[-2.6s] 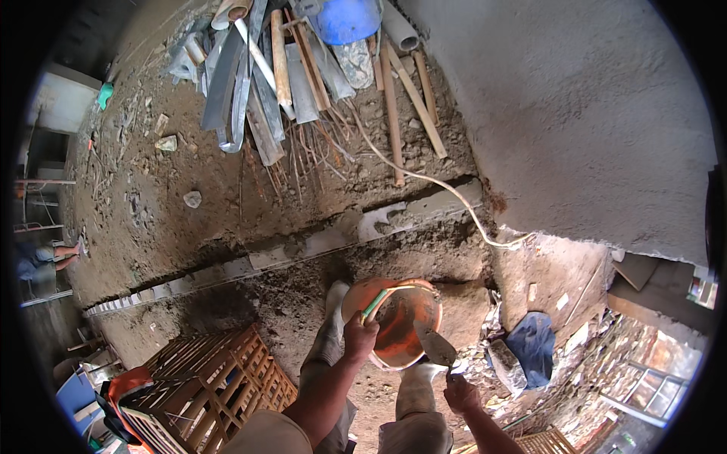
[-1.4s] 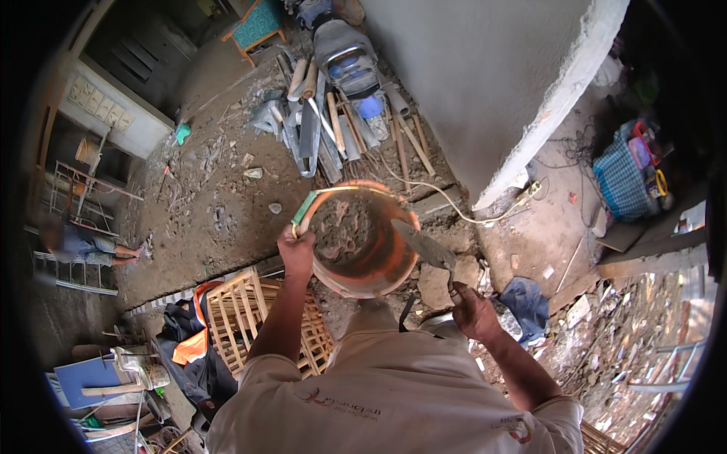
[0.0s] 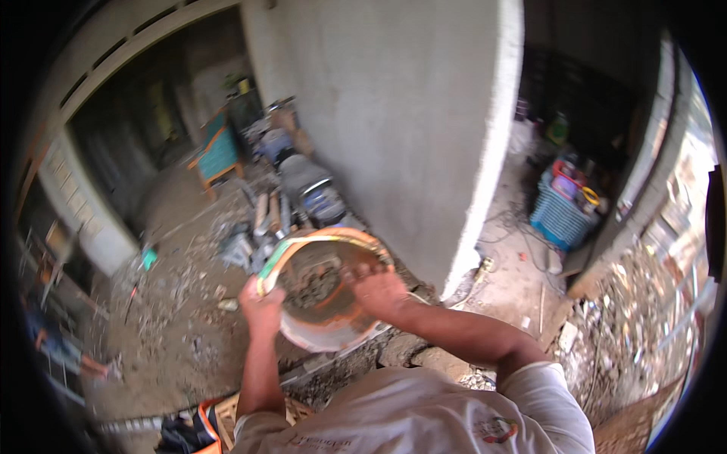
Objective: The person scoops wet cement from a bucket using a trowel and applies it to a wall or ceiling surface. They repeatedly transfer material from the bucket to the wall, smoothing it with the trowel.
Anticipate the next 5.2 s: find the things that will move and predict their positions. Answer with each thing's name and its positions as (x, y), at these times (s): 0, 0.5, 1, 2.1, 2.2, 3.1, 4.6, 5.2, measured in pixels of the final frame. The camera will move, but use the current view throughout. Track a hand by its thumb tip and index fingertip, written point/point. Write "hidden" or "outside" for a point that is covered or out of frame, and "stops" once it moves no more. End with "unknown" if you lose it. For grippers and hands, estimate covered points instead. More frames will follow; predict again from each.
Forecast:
orange plastic bucket: (327, 288) (341, 290) (345, 285) (333, 310) (338, 310) (376, 300) (374, 309) (382, 306)
metal cement trowel: hidden (325, 312) (358, 297) (376, 290) (372, 301) (365, 313) (380, 331) (395, 309)
left hand: (278, 290)/(275, 282) (289, 297)/(284, 293) (309, 279)/(308, 276) (323, 300)/(319, 297) (326, 303)/(322, 300) (322, 306)/(318, 296) (325, 310)/(323, 308) (339, 303)/(339, 298)
right hand: (362, 293)/(349, 272) (355, 328)/(349, 324) (400, 313)/(394, 304) (392, 307)/(389, 291) (400, 316)/(394, 305) (394, 334)/(388, 326) (416, 347)/(412, 341) (430, 328)/(428, 318)

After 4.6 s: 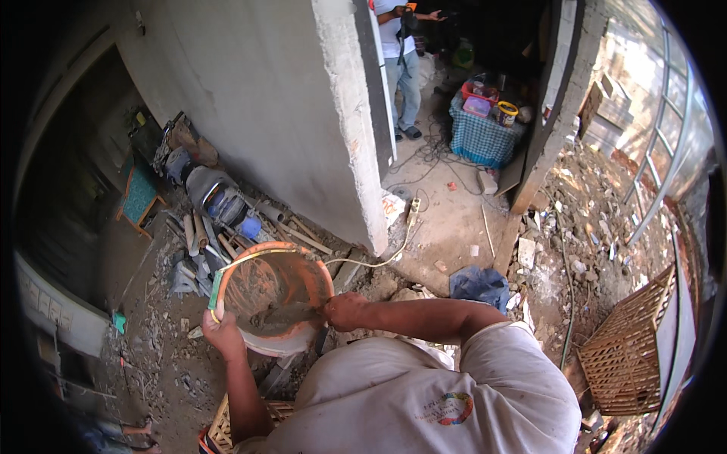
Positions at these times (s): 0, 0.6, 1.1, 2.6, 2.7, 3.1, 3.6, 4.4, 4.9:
orange plastic bucket: (274, 297) (274, 293) (290, 295) (354, 346) stops
metal cement trowel: (295, 314) (300, 290) (298, 319) (329, 296) (330, 297) (343, 304) (347, 296) (354, 289) (341, 308)
left hand: (229, 312)/(226, 311) (236, 302)/(233, 298) (251, 301)/(246, 290) (359, 357)/(356, 358) (359, 357)/(356, 358) stops
right hand: (335, 321)/(332, 315) (339, 299)/(336, 289) (335, 326)/(327, 320) (351, 288)/(343, 287) (351, 289)/(343, 288) (361, 307)/(361, 306) (361, 303)/(365, 300) (364, 299)/(370, 296) (359, 312)/(362, 309)

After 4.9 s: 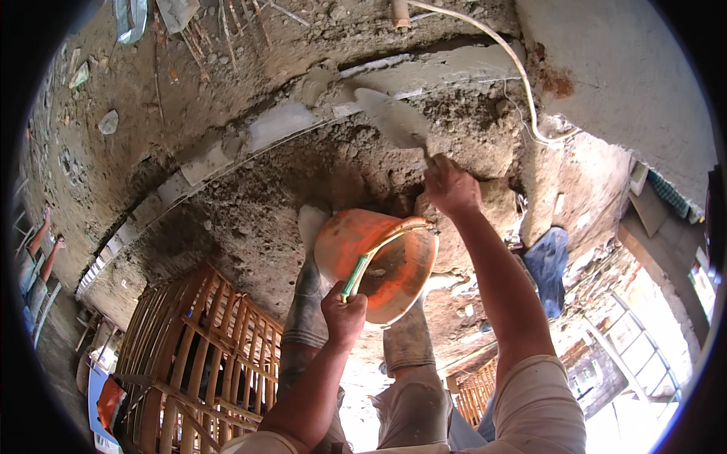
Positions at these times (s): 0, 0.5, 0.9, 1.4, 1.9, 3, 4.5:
orange plastic bucket: (376, 262) (379, 262) (377, 262) (378, 263) (377, 263) (380, 262) (374, 242)
metal cement trowel: (396, 120) (424, 128) (427, 133) (434, 127) (428, 126) (397, 95) (454, 233)
left hand: (360, 296)/(352, 302) (361, 295)/(353, 301) (360, 295)/(354, 299) (361, 296)/(354, 301) (361, 295)/(355, 300) (360, 297)/(354, 301) (335, 275)/(332, 272)
right hand: (431, 173)/(437, 163) (449, 179)/(457, 170) (454, 181)/(460, 172) (463, 182)/(465, 170) (472, 172)/(470, 159) (419, 142)/(426, 136) (480, 290)/(485, 274)

